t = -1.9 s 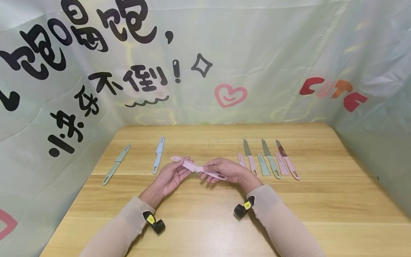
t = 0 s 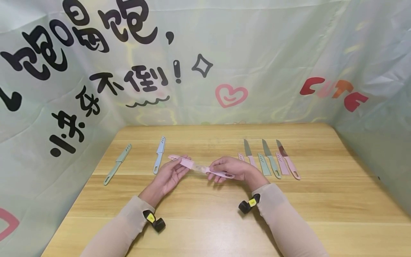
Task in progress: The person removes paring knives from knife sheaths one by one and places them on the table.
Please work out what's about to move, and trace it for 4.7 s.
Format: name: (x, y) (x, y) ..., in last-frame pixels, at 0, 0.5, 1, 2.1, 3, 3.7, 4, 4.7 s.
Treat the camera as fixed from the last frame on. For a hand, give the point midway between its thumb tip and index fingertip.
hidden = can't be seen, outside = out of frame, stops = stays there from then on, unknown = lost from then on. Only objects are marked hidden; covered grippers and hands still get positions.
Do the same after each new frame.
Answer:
pink-handled paring knife: (209, 170) (210, 170) (211, 170) (214, 169) (216, 160) (221, 153) (222, 151) (226, 148)
pink knife sheath: (182, 161) (181, 161) (180, 160) (178, 158) (175, 155) (181, 153) (184, 152) (190, 151)
left hand: (186, 158) (185, 157) (184, 157) (182, 155) (178, 151) (185, 150) (188, 150) (194, 148)
right hand: (212, 173) (214, 173) (215, 173) (219, 171) (221, 162) (225, 154) (226, 152) (229, 149)

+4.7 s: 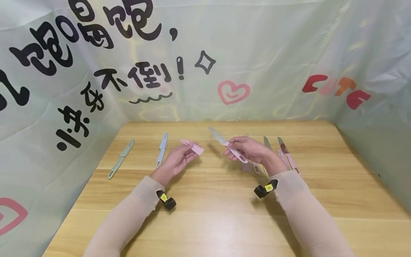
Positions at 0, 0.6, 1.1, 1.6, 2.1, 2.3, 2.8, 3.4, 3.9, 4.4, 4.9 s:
pink-handled paring knife: (228, 145) (231, 144) (233, 144) (234, 145) (233, 147) (233, 148) (233, 150) (231, 152) stops
pink knife sheath: (193, 147) (198, 144) (202, 145) (206, 147) (210, 148) (212, 149) (216, 152) (220, 154) stops
left hand: (197, 145) (202, 143) (205, 143) (210, 144) (214, 147) (217, 148) (221, 150) (225, 153) (227, 156) (226, 157) (224, 158)
right hand: (231, 146) (234, 145) (236, 144) (237, 145) (237, 148) (236, 149) (236, 152) (234, 153) (234, 155) stops

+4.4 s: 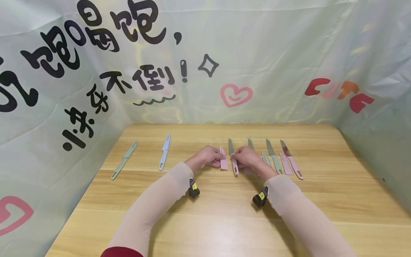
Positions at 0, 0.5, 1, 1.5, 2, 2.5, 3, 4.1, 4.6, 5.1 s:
left hand: (228, 159) (227, 160) (225, 161) (225, 161) (225, 161) (221, 157) (211, 152) (179, 140) (173, 140) (170, 141)
right hand: (236, 159) (237, 159) (237, 161) (238, 161) (239, 158) (238, 154) (233, 148) (214, 150) (211, 150) (204, 151)

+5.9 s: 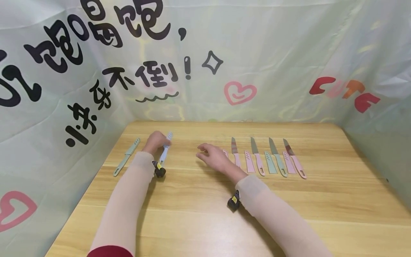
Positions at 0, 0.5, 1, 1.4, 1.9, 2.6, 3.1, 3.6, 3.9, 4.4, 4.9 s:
blue-handled paring knife: (166, 150) (164, 148) (169, 149) (175, 149) (179, 151) (187, 156) (195, 159) (203, 162) (207, 162) (214, 165) (220, 166)
blue knife sheath: (169, 140) (166, 137) (168, 138) (172, 138) (174, 139) (178, 146) (184, 150) (190, 154) (193, 156) (200, 159) (206, 161)
left hand: (170, 145) (169, 140) (170, 140) (175, 139) (178, 140) (183, 145) (188, 149) (193, 152) (197, 153) (203, 155) (209, 157)
right hand: (200, 151) (198, 150) (193, 150) (191, 151) (189, 154) (195, 157) (202, 160) (209, 163) (213, 165) (220, 167) (226, 167)

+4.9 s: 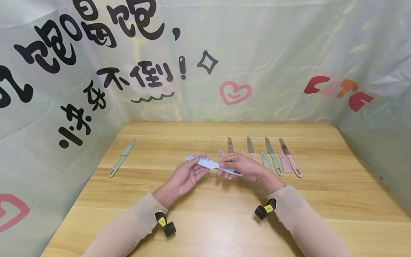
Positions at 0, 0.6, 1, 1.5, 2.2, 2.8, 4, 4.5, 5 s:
blue-handled paring knife: (216, 166) (219, 168) (220, 168) (221, 168) (223, 169) (224, 170) (228, 169) (232, 169) (234, 168)
right hand: (221, 167) (225, 170) (226, 170) (227, 170) (229, 171) (230, 172) (234, 171) (237, 171) (240, 171)

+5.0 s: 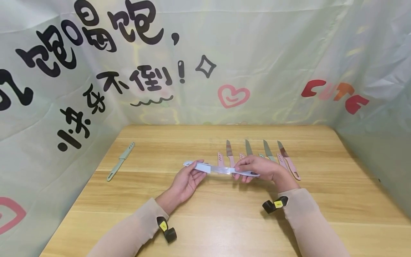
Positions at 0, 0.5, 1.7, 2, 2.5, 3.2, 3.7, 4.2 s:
blue-handled paring knife: (232, 171) (234, 170) (234, 164) (233, 162) (230, 159) (223, 156) (221, 152) (217, 150)
blue knife sheath: (198, 166) (195, 164) (190, 159) (190, 158) (190, 157) (187, 155) (187, 153) (190, 152)
left hand: (201, 162) (198, 159) (193, 156) (192, 155) (192, 155) (189, 153) (190, 151) (192, 150)
right hand: (239, 173) (240, 171) (240, 165) (238, 164) (235, 162) (227, 159) (224, 154) (220, 152)

